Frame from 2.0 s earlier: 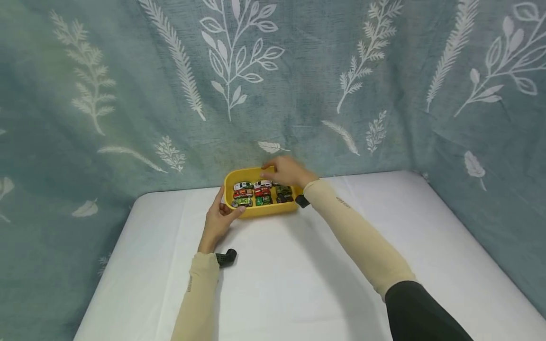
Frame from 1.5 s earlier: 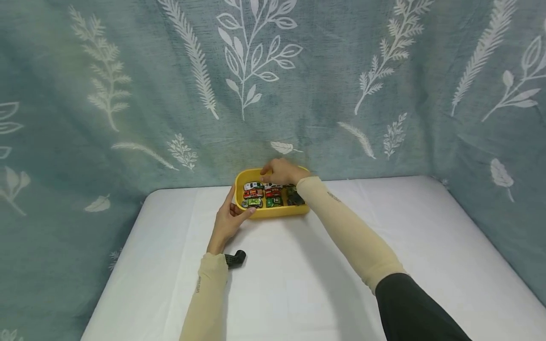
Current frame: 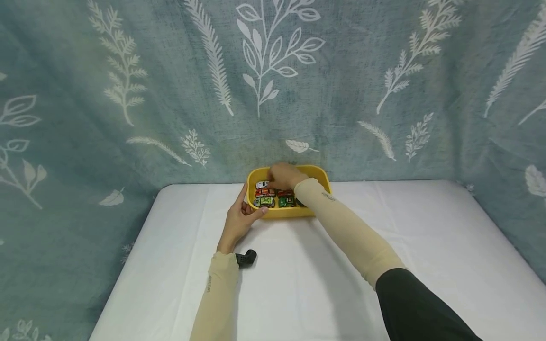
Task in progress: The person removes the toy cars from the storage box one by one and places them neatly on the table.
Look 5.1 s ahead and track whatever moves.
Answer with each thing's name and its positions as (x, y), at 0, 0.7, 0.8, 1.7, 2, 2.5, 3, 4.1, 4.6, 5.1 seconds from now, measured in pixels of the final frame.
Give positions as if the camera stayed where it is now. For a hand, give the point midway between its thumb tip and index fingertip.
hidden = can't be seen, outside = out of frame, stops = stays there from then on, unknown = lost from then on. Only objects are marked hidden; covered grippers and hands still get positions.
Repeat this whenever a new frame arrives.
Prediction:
white and green toy car: (264, 185) (265, 181) (266, 178) (324, 163) (343, 171) (349, 189) stops
right hand: (274, 185) (276, 185) (278, 182) (335, 168) (352, 175) (357, 190) stops

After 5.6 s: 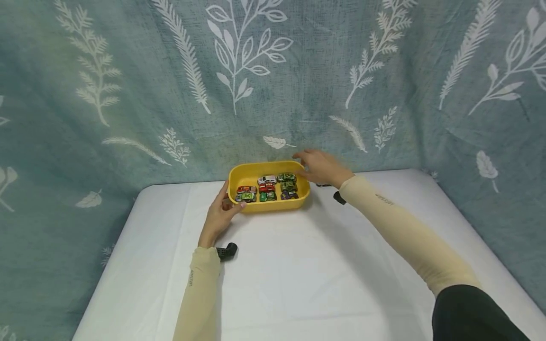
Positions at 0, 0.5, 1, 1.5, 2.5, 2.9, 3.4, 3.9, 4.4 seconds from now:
orange-red toy car: (247, 189) (247, 189) (247, 189) (245, 189) (244, 190) (245, 186) (258, 181) (294, 170) (327, 179)
right hand: (298, 166) (261, 178) (257, 183) (254, 187) (254, 189) (255, 186) (269, 179) (303, 169) (336, 177)

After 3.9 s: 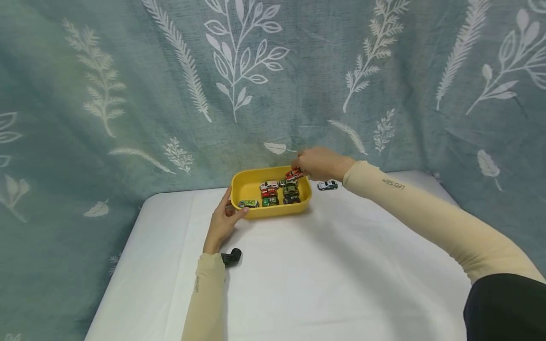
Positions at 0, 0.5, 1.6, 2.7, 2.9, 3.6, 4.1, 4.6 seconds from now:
orange-red toy car: (294, 174) (328, 182) (331, 194) stops
right hand: (304, 173) (337, 180) (337, 193) (337, 194) (336, 193) (309, 176) (273, 178) (257, 184)

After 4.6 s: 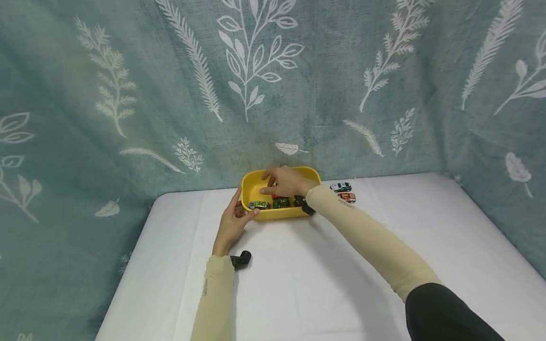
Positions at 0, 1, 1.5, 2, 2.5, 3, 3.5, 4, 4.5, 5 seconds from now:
lime green and blue toy car: (259, 206) (259, 205) (258, 205) (257, 203) (270, 195) (280, 187) (299, 183) (324, 180) (345, 196) (349, 209)
right hand: (267, 185) (264, 204) (264, 205) (264, 202) (277, 193) (290, 185) (305, 181) (330, 180) (349, 195) (354, 207)

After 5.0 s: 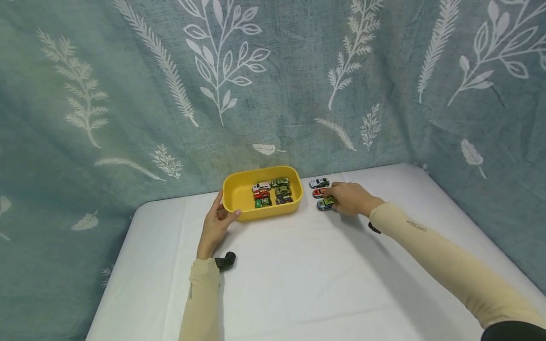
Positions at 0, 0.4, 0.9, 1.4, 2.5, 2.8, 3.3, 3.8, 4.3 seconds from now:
right hand: (332, 200) (332, 202) (332, 201) (328, 200) (272, 175) (268, 179) (267, 182) stops

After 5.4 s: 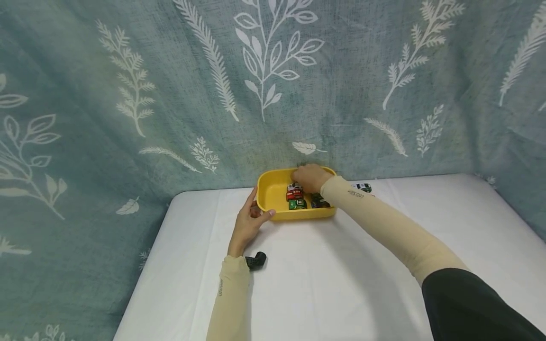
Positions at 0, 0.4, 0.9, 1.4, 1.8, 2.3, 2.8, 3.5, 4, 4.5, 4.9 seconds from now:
white toy car with red markings: (294, 187) (297, 176) (337, 169) (380, 175) (392, 183) (389, 185) stops
right hand: (305, 185) (306, 176) (348, 167) (389, 175) (400, 178) (398, 179) (397, 181) (392, 181) (353, 169) (294, 179) (293, 189)

